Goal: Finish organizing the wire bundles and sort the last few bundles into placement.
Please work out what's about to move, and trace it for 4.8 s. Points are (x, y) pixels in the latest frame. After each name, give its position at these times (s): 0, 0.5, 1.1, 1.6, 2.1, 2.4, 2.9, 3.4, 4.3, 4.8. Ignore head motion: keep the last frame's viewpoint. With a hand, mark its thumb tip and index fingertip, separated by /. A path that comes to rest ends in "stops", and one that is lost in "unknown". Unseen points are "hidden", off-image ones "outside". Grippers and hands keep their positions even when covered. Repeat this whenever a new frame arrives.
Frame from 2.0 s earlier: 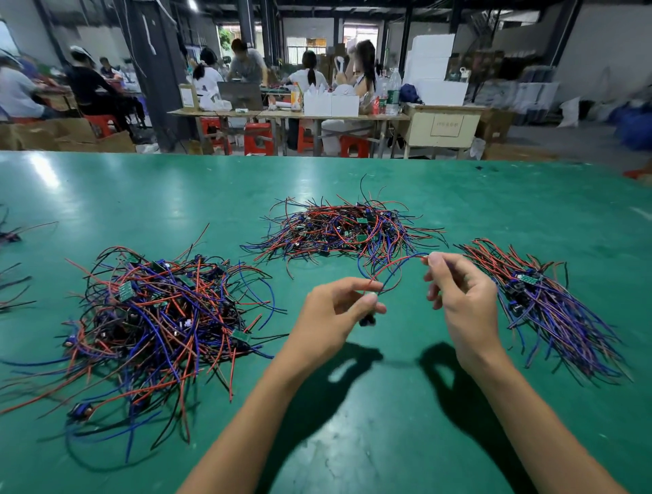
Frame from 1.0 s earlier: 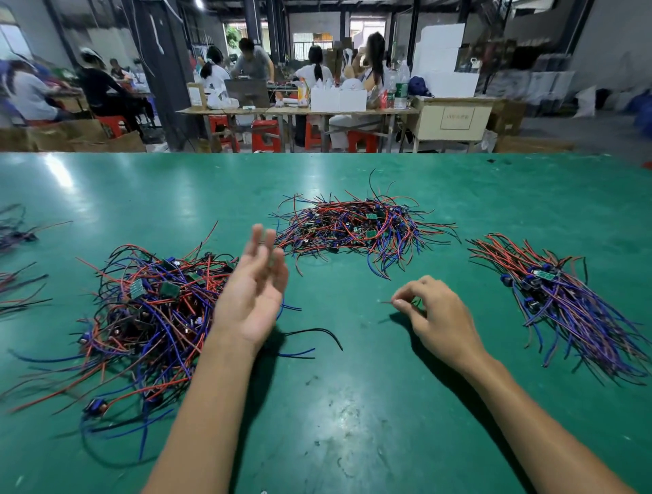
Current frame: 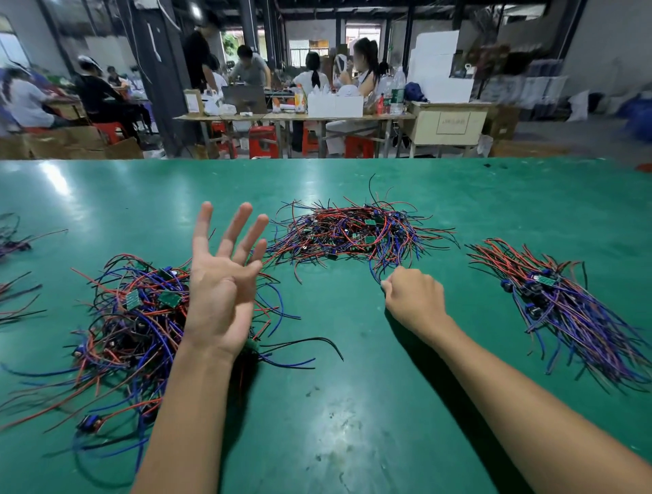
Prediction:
small circuit board with red, blue and black wires: hidden (361, 304) (355, 293) (361, 265) (411, 284) (412, 280) (402, 280) (214, 234) hidden hidden
small circuit board with red, blue and black wires: hidden (368, 292) (374, 289) (442, 278) (442, 278) (442, 278) (442, 278) (442, 278) (339, 265) (179, 254)
left hand: (260, 272)/(217, 206) (352, 296)/(362, 314) (333, 301)/(344, 296) (325, 283)/(341, 272) (375, 306)/(390, 306) (395, 313)/(410, 308) (405, 322)/(411, 315) (239, 236)/(238, 215) (349, 271)/(349, 259) (200, 249)/(202, 226)
right hand: (388, 278)/(397, 291) (371, 319)/(375, 322) (383, 319)/(391, 295) (425, 307)/(432, 294) (403, 289)/(385, 293) (406, 285)/(379, 280) (405, 287)/(377, 273) (447, 291)/(468, 276) (385, 302)/(387, 289) (354, 292)/(385, 289)

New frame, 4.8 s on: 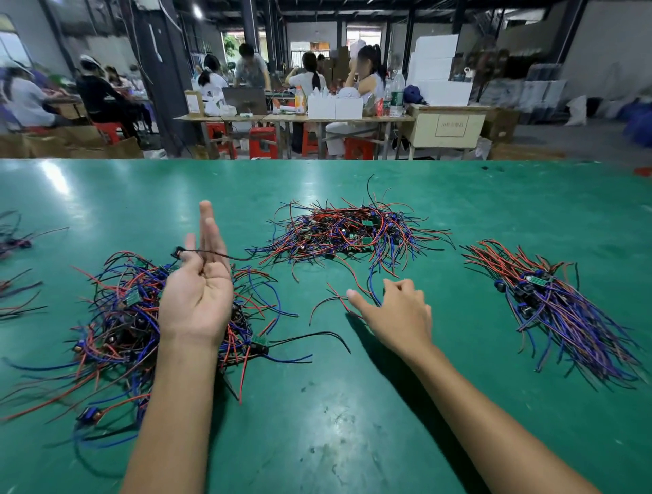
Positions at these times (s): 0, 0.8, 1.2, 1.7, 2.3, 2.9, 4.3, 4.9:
small circuit board with red, blue and black wires: hidden (341, 275) (348, 272) (348, 272) (348, 272) (348, 272) (326, 285) (357, 314)
short loose blue wire: hidden hidden (384, 290) (437, 240) (284, 210) hidden hidden hidden
left hand: (199, 247)/(201, 224) (345, 311)/(335, 283) (397, 331)/(386, 320) (373, 289)/(376, 300) (283, 230)/(301, 233) (342, 313)/(339, 308) (318, 278)/(330, 291) (365, 310)/(378, 309)
right hand: (350, 290)/(381, 288) (381, 311)/(381, 311) (399, 306)/(399, 312) (442, 266)/(430, 267) (336, 316)/(329, 306) (337, 316)/(333, 310) (339, 327)/(342, 326) (372, 281)/(357, 297)

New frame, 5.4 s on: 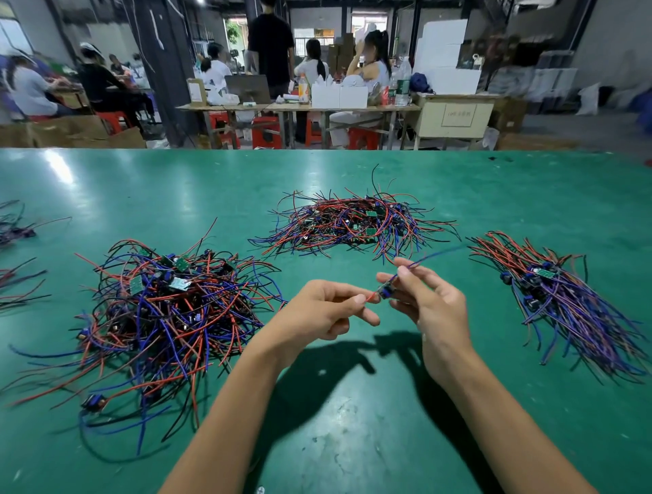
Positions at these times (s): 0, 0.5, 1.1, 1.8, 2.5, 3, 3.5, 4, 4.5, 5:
small circuit board with red, blue and black wires: (386, 291) (388, 289) (367, 313) (365, 312) (366, 315) (379, 295) (386, 294) (331, 244) hidden hidden
left hand: (364, 297)/(378, 300) (353, 293)/(366, 298) (376, 290)/(384, 296) (370, 288)/(382, 299) (376, 290)/(385, 307) (366, 289)/(372, 301) (366, 291)/(372, 294) (324, 240)/(330, 235) (207, 256)/(204, 252) (267, 251)/(278, 244)
right hand: (399, 269)/(392, 264) (422, 260)/(413, 258) (392, 272)/(388, 269) (395, 281)/(400, 269) (394, 274)/(401, 271) (417, 262)/(424, 262) (424, 263)/(430, 266) (413, 257)/(407, 258) (370, 268)/(370, 248) (372, 242)/(378, 246)

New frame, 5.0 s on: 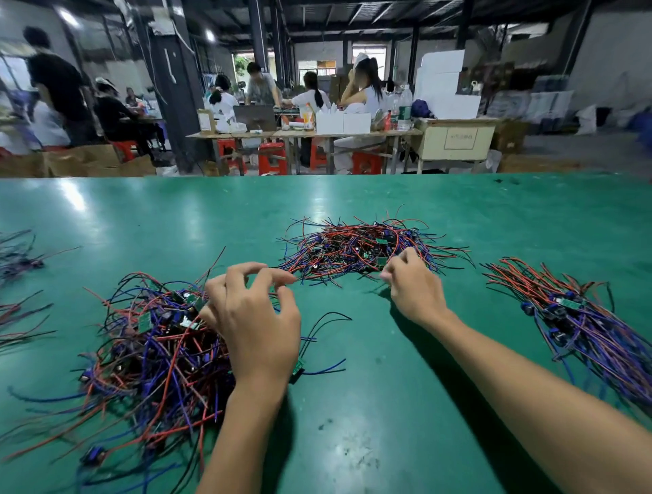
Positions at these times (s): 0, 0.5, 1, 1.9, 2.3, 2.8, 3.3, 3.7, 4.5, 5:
small circuit board with red, blue and black wires: hidden (382, 348) (398, 329) (402, 297) (192, 289) hidden hidden hidden hidden hidden
small circuit board with red, blue and black wires: hidden hidden hidden hidden hidden hidden hidden (361, 309) (412, 335) (275, 236)
left hand: (279, 287)/(290, 279) (395, 318)/(412, 331) (400, 336)/(415, 329) (392, 304)/(397, 302) (218, 276)/(210, 258) (304, 261)/(320, 251) (355, 310)/(370, 299) (347, 316)/(361, 324) (402, 362)/(399, 351) (284, 268)/(293, 252)
right hand: (384, 272)/(390, 275) (458, 259)/(448, 266) (408, 314)/(384, 324) (428, 306)/(410, 303) (397, 329)/(386, 321) (360, 313)/(354, 299) (376, 268)/(378, 274) (370, 355)/(379, 361) (426, 316)/(411, 317) (423, 319)/(406, 315)

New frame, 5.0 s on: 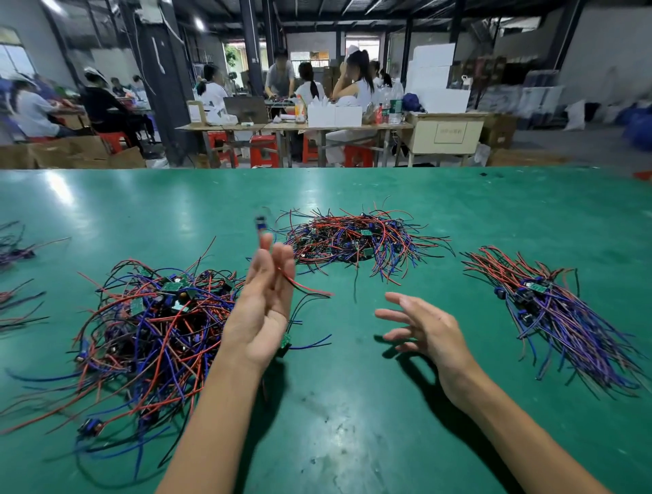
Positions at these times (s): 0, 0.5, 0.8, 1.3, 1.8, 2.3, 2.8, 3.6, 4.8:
small circuit board with red, blue and black wires: (261, 223) (172, 287) stops
small circuit board with red, blue and black wires: hidden hidden (347, 254) (348, 318) (330, 278) (201, 254) (68, 229) stops
small circuit board with red, blue and black wires: hidden hidden hidden hidden hidden hidden (298, 264) (350, 307) hidden
left hand: (269, 253)/(277, 237) (249, 247)/(261, 232) (266, 246)/(299, 234) (343, 298)/(360, 309) (342, 285)/(336, 270) (221, 287)/(213, 286) (306, 292)/(308, 287) (368, 319)/(371, 287) (206, 266)/(244, 240)
right hand: (400, 300)/(385, 297) (358, 266)/(359, 278) (356, 256)/(355, 265) (351, 342)/(352, 349) (382, 320)/(366, 340) (363, 324)/(355, 339) (305, 270)/(300, 259) (416, 282)/(403, 277) (377, 294)/(371, 280)

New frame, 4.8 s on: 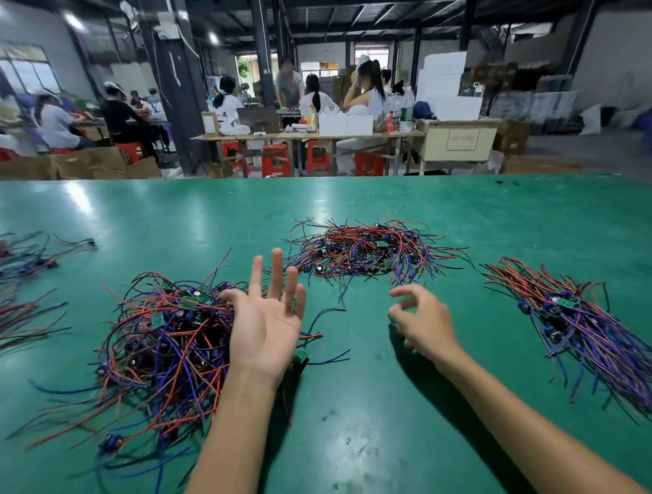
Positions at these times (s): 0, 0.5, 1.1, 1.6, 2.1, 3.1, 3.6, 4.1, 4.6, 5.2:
small circuit board with red, blue and black wires: hidden (382, 270) (385, 330) (388, 322) (247, 276) hidden hidden hidden hidden hidden
small circuit board with red, blue and black wires: hidden hidden hidden hidden hidden (319, 269) (346, 295) (358, 327) (369, 341) (387, 328)
left hand: (225, 280)/(262, 254) (286, 276)/(312, 262) (372, 311)/(378, 308) (373, 308)/(375, 301) (235, 275)/(257, 262) (264, 277)/(269, 268) (297, 294)/(309, 285) (346, 327)/(357, 328) (372, 325)/(379, 333) (382, 312)/(383, 318)
right hand: (396, 308)/(390, 294) (378, 274)/(390, 271) (397, 339)/(411, 327) (416, 320)/(408, 323) (399, 348)/(391, 342) (322, 276)/(317, 258) (339, 303)/(341, 291) (365, 334)/(359, 321) (383, 347)/(395, 335) (404, 316)/(397, 314)

